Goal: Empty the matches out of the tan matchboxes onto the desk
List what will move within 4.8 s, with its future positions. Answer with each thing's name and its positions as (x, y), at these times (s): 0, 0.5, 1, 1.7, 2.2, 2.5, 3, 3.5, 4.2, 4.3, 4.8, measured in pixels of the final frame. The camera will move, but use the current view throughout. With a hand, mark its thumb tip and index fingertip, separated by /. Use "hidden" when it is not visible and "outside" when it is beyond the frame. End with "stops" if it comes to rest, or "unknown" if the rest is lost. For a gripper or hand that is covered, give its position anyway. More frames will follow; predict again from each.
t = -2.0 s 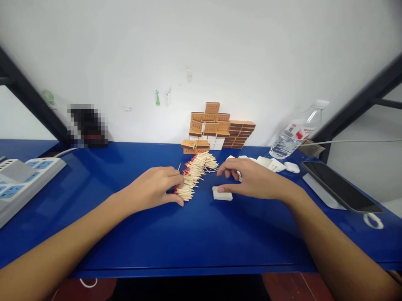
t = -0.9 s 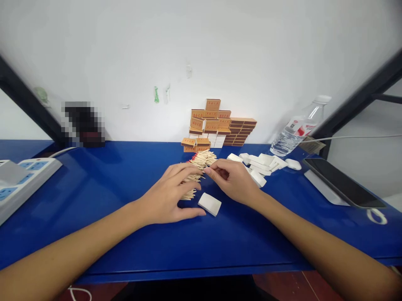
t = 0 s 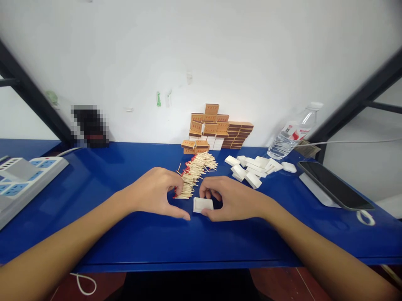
white matchbox tray: (203, 205) (187, 186) (177, 152) (176, 152) (175, 150) (177, 152) (180, 154) (184, 159) (199, 196) (199, 196) (195, 190)
small bunch of red-tipped matches: hidden hidden hidden hidden hidden hidden hidden hidden (199, 177) (196, 183) (196, 188)
left hand: (191, 218)/(176, 197) (185, 192)/(181, 184) (177, 162)/(172, 150) (175, 159)/(170, 150) (174, 157)/(170, 148) (175, 160)/(171, 149) (179, 161)/(175, 152) (181, 167)/(179, 155) (200, 209)/(196, 192) (199, 209)/(194, 193) (199, 198)/(194, 186)
right hand: (207, 212)/(206, 202) (196, 190)/(195, 183) (178, 201)/(179, 184) (181, 197)/(184, 187) (183, 191)/(186, 188) (182, 192)/(184, 186) (186, 186)/(188, 185) (189, 180)/(191, 178) (201, 178)/(203, 183) (200, 183)/(202, 188) (199, 191)/(202, 195)

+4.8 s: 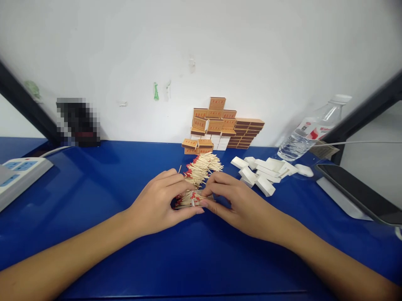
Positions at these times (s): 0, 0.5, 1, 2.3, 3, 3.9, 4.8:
white matchbox tray: (199, 200) (199, 191) (200, 191) (200, 180) (200, 184) (197, 178) (184, 161)
small bunch of red-tipped matches: (199, 197) (199, 194) (199, 194) (200, 186) (200, 188) (197, 184) (186, 165)
left hand: (203, 210)/(197, 194) (200, 202)/(198, 183) (200, 203)/(199, 183) (198, 192)/(194, 173) (199, 196)/(198, 176) (194, 186)/(191, 170) (183, 170)/(179, 158)
right hand: (203, 201)/(206, 205) (206, 195)/(202, 194) (205, 193)/(204, 193) (207, 192)/(204, 187) (211, 186)/(203, 186) (213, 181)/(206, 180) (188, 212)/(190, 208)

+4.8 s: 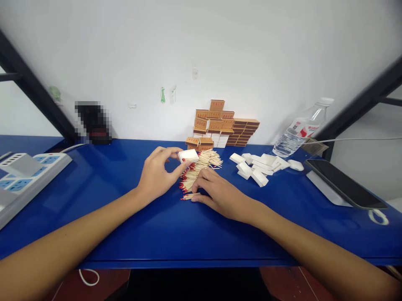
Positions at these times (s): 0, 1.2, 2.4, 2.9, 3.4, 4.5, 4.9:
white matchbox tray: (188, 156) (198, 174) (204, 181) (204, 181) (200, 185) (201, 174) (197, 167)
small bunch of red-tipped matches: (190, 159) (198, 177) (204, 185) hidden hidden hidden hidden
small bunch of red-tipped matches: (188, 198) (210, 188) (205, 172) (203, 182) (203, 185) (201, 176) (197, 170)
left hand: (187, 163)/(184, 153) (197, 181)/(197, 167) (202, 190)/(201, 173) (202, 191)/(202, 175) (204, 196)/(203, 180) (201, 184)/(198, 169) (197, 176)/(193, 164)
right hand: (192, 199)/(193, 196) (213, 187)/(219, 191) (209, 175)/(211, 177) (208, 182)/(204, 184) (204, 188)/(206, 192) (208, 171)/(207, 171) (215, 184)/(217, 182)

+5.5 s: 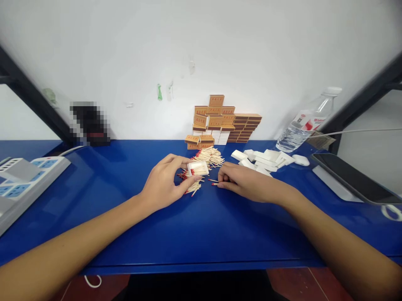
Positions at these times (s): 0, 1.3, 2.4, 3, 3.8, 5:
white matchbox tray: (198, 169) (200, 172) (201, 177) (190, 158) (192, 160) (203, 178)
a few red-tipped matches: (216, 183) (213, 169) (200, 178) hidden hidden hidden
small bunch of red-tipped matches: hidden hidden hidden hidden (196, 193) (204, 168)
left hand: (198, 177)/(194, 164) (199, 180)/(195, 167) (201, 185)/(198, 171) (188, 166)/(185, 156) (190, 168)/(187, 159) (202, 184)/(199, 171)
right hand: (218, 183)/(222, 185) (219, 170)/(221, 174) (209, 178)/(207, 178) (204, 186)/(197, 182) (201, 194)/(202, 192) (211, 171)/(211, 171)

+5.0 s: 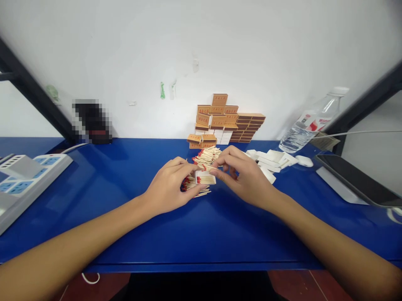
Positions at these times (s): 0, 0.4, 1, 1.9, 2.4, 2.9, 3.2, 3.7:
white matchbox tray: (205, 177) (204, 177) (205, 178) (205, 176) (204, 176) (204, 179) (197, 163) (197, 164)
small bunch of red-tipped matches: (207, 167) (204, 176) (204, 178) (205, 176) (204, 175) (204, 179) (197, 164) (197, 165)
left hand: (205, 184)/(201, 171) (205, 185)/(203, 171) (206, 185)/(204, 170) (206, 184)/(202, 169) (206, 184)/(202, 169) (205, 188)/(204, 171) (197, 171)/(195, 161) (197, 170)/(194, 160)
right hand: (214, 170)/(214, 171) (210, 178)/(210, 177) (209, 178)/(207, 176) (213, 173)/(215, 176) (212, 176)/(213, 179) (212, 178)/(211, 180) (210, 183)/(210, 184) (207, 193)/(209, 192)

